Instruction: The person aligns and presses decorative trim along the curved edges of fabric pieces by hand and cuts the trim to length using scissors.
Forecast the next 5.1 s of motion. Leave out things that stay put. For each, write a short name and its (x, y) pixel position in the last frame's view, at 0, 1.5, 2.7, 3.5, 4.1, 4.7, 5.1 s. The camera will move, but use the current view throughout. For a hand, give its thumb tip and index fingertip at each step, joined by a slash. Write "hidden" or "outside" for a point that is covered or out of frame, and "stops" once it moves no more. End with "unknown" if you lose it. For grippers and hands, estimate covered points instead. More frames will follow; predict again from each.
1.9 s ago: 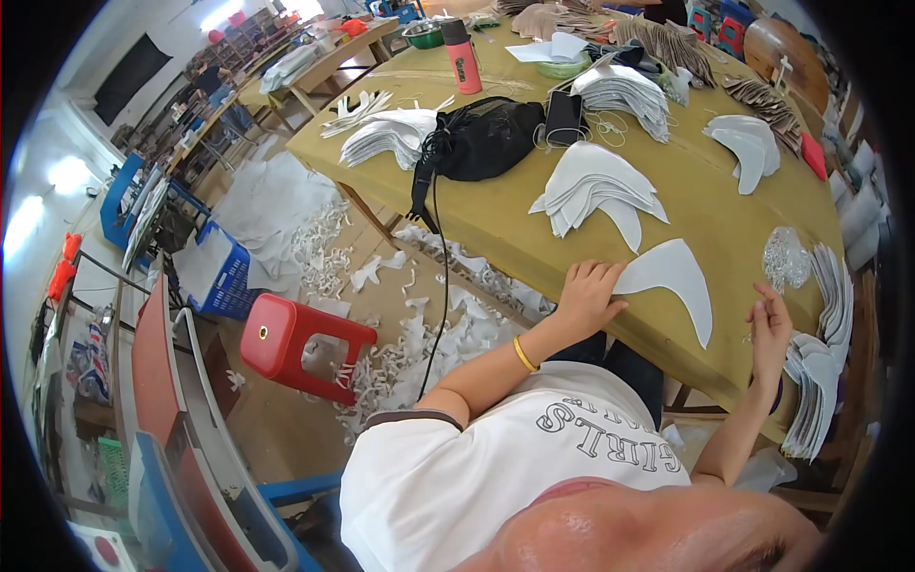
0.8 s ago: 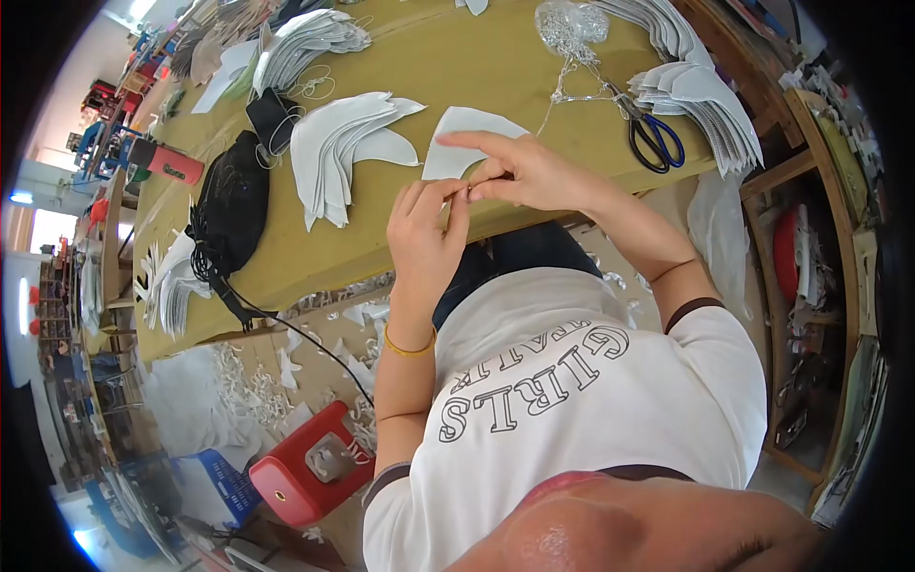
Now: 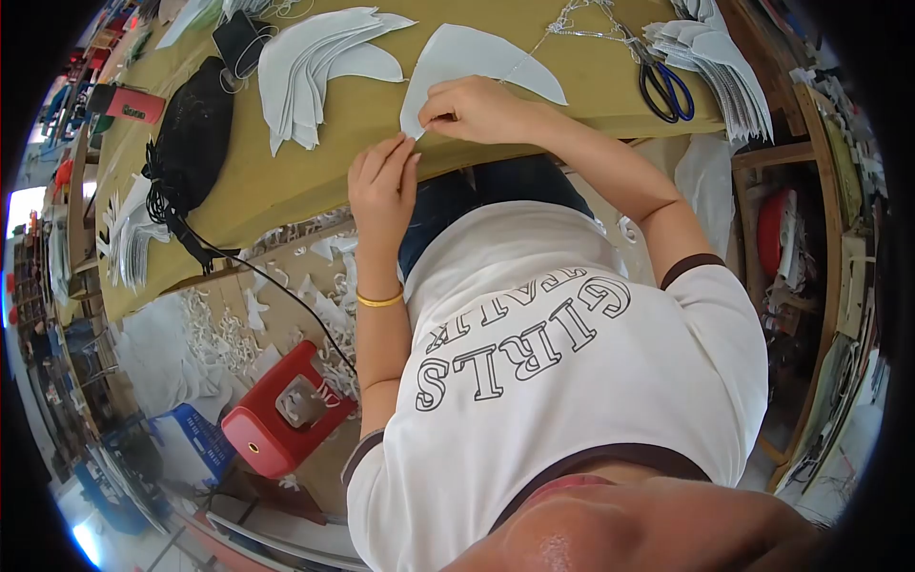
white curved fabric piece: (457, 57) (450, 52) (450, 52) (471, 79) stops
silver rhinestone trim strand: (572, 23) (574, 16) (472, 77) (500, 94) (496, 93) (499, 90) (503, 87)
left hand: (414, 156)/(410, 144) (426, 142)/(425, 126) (466, 120)/(456, 92) (505, 153)/(496, 115) (507, 148)/(495, 113) (509, 141)/(492, 108) (512, 139)/(492, 109)
right hand: (435, 126)/(430, 126) (463, 74)/(482, 73) (455, 73)/(483, 70) (493, 77)/(524, 75) (492, 76)/(500, 71) (494, 75)/(505, 71) (502, 68)/(519, 65)

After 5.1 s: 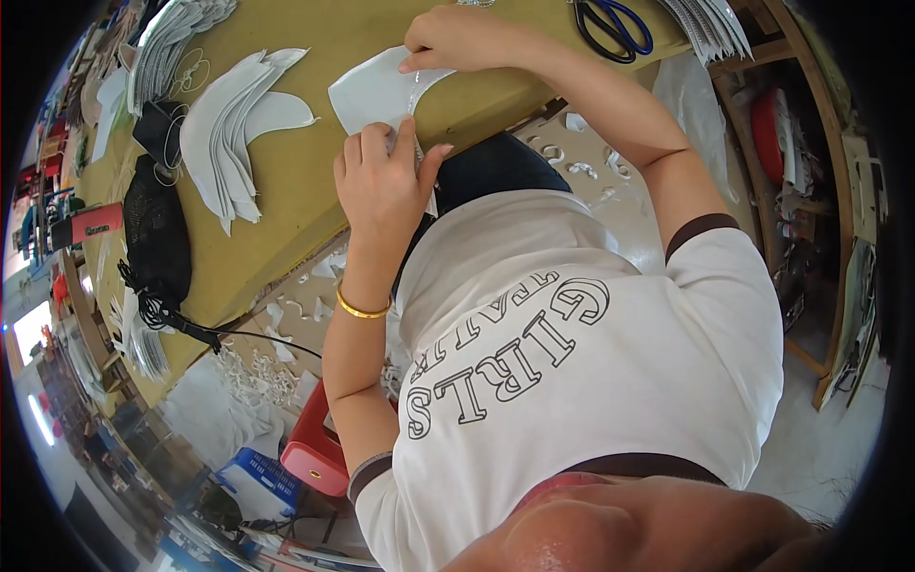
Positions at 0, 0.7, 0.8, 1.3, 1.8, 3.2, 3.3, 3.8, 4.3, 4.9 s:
silver rhinestone trim strand: (415, 93) outside outside outside outside outside outside (470, 54) (478, 50) (486, 45)
left hand: (443, 149)/(409, 124) (435, 138)/(412, 109) (434, 141)/(414, 105) (460, 152)/(424, 111) (461, 139)/(424, 97) (456, 106)/(439, 80) (458, 104)/(443, 77) (470, 88)/(458, 66) (465, 85)/(460, 61) (483, 89)/(474, 55)
right hand: (407, 69)/(429, 56) (409, 73)/(450, 62) (408, 73)/(451, 62) (427, 79)/(446, 68) (432, 82)/(450, 71) (476, 48)/(484, 45) (477, 48)/(483, 46) (479, 48)/(485, 44) (497, 38)/(503, 35) (501, 40)/(501, 34)

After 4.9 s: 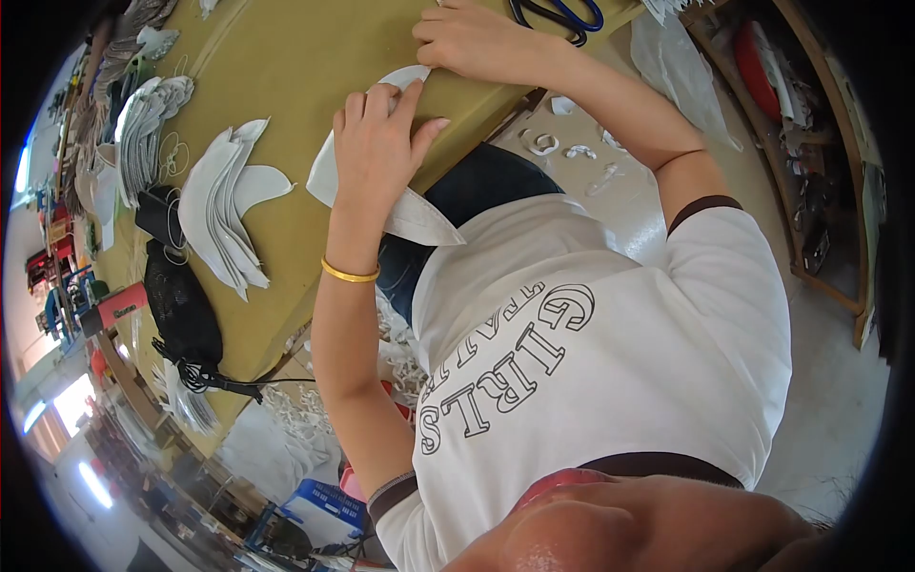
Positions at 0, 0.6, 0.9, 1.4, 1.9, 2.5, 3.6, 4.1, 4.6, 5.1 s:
white curved fabric piece: (332, 160) (381, 171) (381, 172) (380, 169) (381, 166) (360, 162) hidden hidden hidden hidden
white curved fabric piece: hidden hidden hidden hidden hidden hidden (202, 200) (184, 210) (213, 199) (303, 174)
blue-handled scissors: (552, 11) (534, 16) (520, 108) (508, 99) (513, 96) (531, 4) (567, 16) stops
silver rhinestone trim strand: (427, 73) outside (445, 1) outside outside outside outside outside outside outside
left hand: (436, 120)/(418, 88) (423, 66)/(409, 71) (416, 67)/(406, 72) (415, 66)/(406, 72) (410, 60)/(403, 66) (399, 227)/(398, 254) (209, 239)/(188, 263) (192, 253)/(174, 271) unknown
right hand: (439, 65)/(439, 57) (548, 35)/(564, 19) (542, 133)/(547, 90) (530, 126)/(533, 83) (531, 123)/(543, 87) (530, 12)/outside outside outside unknown

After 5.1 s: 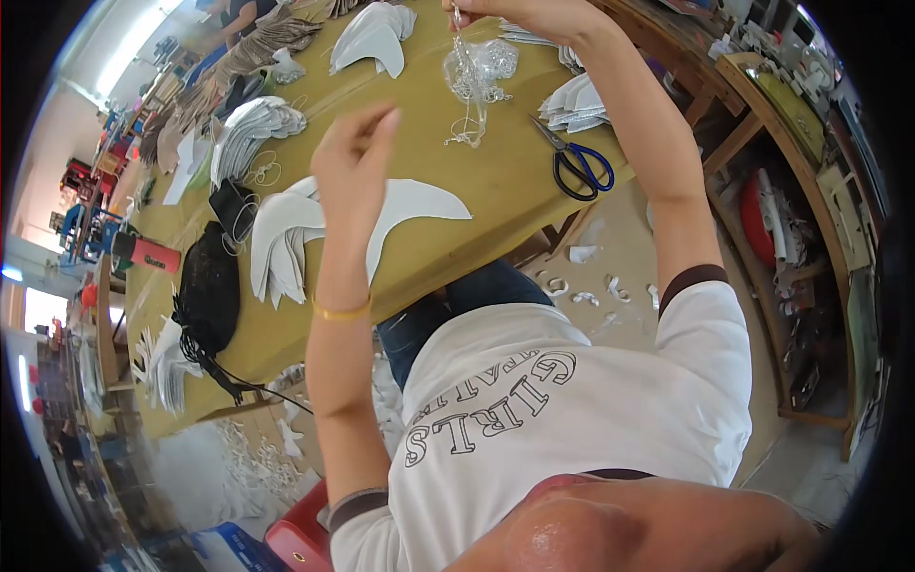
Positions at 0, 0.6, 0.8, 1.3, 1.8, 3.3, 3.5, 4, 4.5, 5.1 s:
white curved fabric piece: (400, 200) (400, 200) (400, 200) (400, 200) (400, 200) (406, 210) (414, 215) (418, 212) (400, 214) (406, 202)
silver rhinestone trim strand: (476, 74) (487, 74) (488, 76) (493, 91) (500, 79) (495, 137) (495, 137) (495, 137) (495, 137) (449, 88)
left hand: (398, 123)/(384, 112) (475, 59)/(476, 78) (462, 50)/(462, 63) unknown
right hand: (452, 3)/(448, 12) (512, 36)/(509, 42) (516, 39)/(511, 44) (548, 135)/(549, 134) (632, 51)/(613, 53) (425, 87)/(413, 86) (415, 192)/(400, 185) (420, 210)/(401, 201) (416, 200)/(401, 187) (401, 114)/(383, 108)

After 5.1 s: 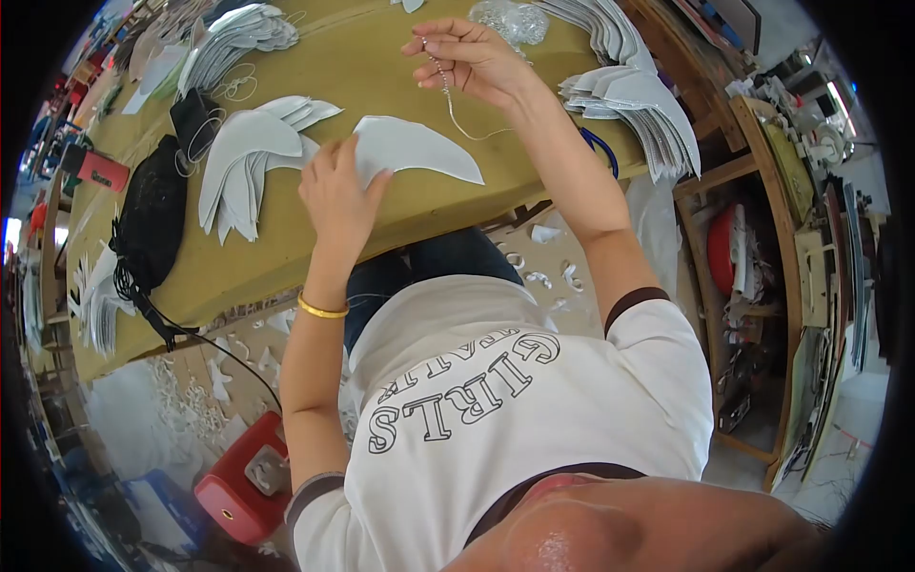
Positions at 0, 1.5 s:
white curved fabric piece: (397, 144) (397, 167)
left hand: (383, 169)/(356, 131) (416, 114)/(419, 115)
right hand: (428, 44)/(409, 32) (426, 88)/(407, 68)

